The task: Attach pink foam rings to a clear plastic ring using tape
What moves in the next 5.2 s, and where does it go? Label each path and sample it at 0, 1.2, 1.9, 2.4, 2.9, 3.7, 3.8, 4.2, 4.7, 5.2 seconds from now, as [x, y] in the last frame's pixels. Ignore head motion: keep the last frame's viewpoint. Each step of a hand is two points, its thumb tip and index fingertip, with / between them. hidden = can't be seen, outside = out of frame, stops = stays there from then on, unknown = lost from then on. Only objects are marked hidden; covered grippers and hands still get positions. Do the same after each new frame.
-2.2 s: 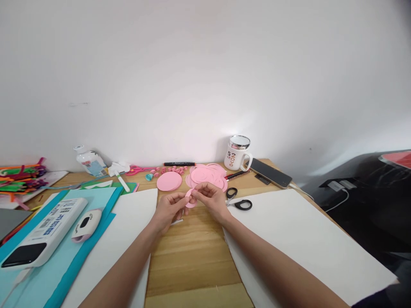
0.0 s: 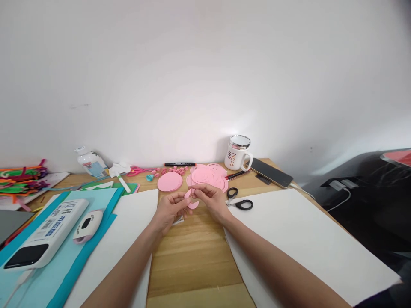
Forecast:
left hand: [193, 200]/[194, 197] [191, 197]/[193, 197] [191, 197]/[192, 196] [185, 193]/[185, 192] [193, 198]/[190, 195] [193, 200]/[189, 198] [193, 200]/[189, 198] [191, 203]/[192, 201] [192, 203]/[193, 201] [192, 200]/[191, 195]
right hand: [196, 191]/[192, 188] [194, 195]/[192, 194] [192, 200]/[192, 190] [190, 199]/[188, 193] [193, 194]/[193, 193] [191, 197]/[191, 196] [192, 197]/[191, 195] [193, 200]/[187, 200] [194, 201]/[189, 200] [192, 196]/[193, 193]

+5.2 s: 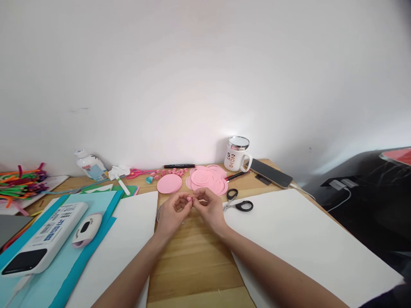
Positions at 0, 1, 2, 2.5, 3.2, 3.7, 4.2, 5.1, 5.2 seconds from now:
pink paper spiral rolled into a flower: [191, 200] [188, 203] [190, 200] [190, 200] [190, 199] [174, 191] [173, 191] stops
thin roll of white tape: [167, 216] [167, 216] [167, 216] [167, 216] [167, 216] [174, 219] [174, 209] [171, 210] [170, 210]
left hand: [192, 203]/[191, 198] [189, 205]/[191, 199] [191, 200]/[191, 196] [189, 202]/[191, 196] [190, 201]/[192, 196] [177, 192]/[177, 188] stops
right hand: [192, 198]/[193, 195] [192, 205]/[188, 202] [191, 200]/[192, 198] [189, 202]/[190, 198] [190, 200]/[192, 197] [176, 238]/[175, 227] [194, 201]/[189, 195] [235, 199]/[226, 198] [236, 198]/[226, 197]

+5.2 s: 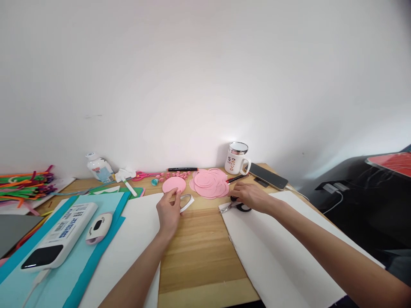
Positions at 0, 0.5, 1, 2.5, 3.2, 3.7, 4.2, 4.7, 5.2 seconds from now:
pink paper spiral rolled into a flower: [177, 191] [176, 191] [173, 190] [171, 191] [171, 192] [182, 202] [184, 200] [190, 200] [192, 202]
black-handled scissors: [235, 204] [231, 194] [211, 200] [200, 206] [208, 201] [232, 208] stops
small white piece of tape: hidden hidden hidden hidden [193, 193] [218, 211] [218, 214] [215, 212] [194, 201]
left hand: [182, 192]/[180, 189] [180, 192]/[180, 189] [177, 190]/[176, 188] [174, 190]/[172, 188] [175, 191]/[173, 189] [186, 201]/[188, 204] [188, 199]/[189, 200] [193, 198]/[193, 198] [194, 201]/[195, 199]
right hand: [237, 198]/[228, 198] [232, 193]/[227, 188] [219, 206]/[206, 194] [195, 219]/[198, 206] [204, 208]/[208, 198] [239, 206]/[226, 203] [220, 211]/[219, 213] [218, 207]/[218, 209] [194, 203]/[196, 206]

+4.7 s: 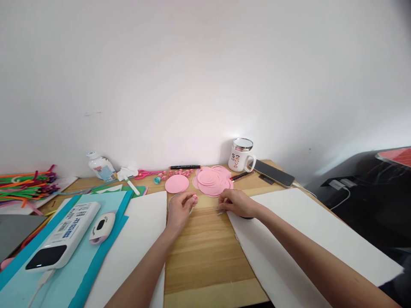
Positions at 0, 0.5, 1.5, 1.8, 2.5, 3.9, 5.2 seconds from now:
small white piece of tape: [220, 210] [199, 200] [198, 200] [198, 199] [197, 197] hidden hidden
right hand: [223, 205]/[223, 207] [199, 202]/[201, 204] [201, 202]/[201, 205] [199, 200]/[198, 203] [200, 197]/[199, 195] [203, 197]/[199, 198] [203, 198]/[201, 199]

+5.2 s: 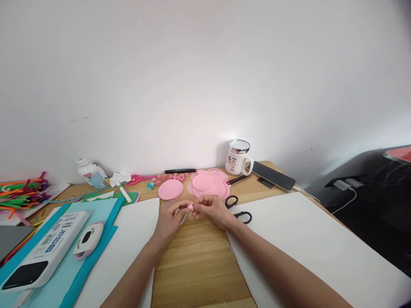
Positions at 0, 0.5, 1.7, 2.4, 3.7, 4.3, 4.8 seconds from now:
pink paper spiral rolled into a flower: [190, 207] [190, 207] [190, 207] [190, 207] [182, 200] [189, 204] [190, 206]
left hand: [189, 208]/[193, 207] [190, 208]/[193, 207] [191, 208]/[192, 204] [191, 208]/[192, 205] [182, 199]/[183, 196] [189, 205]/[191, 201] [191, 206]/[194, 205]

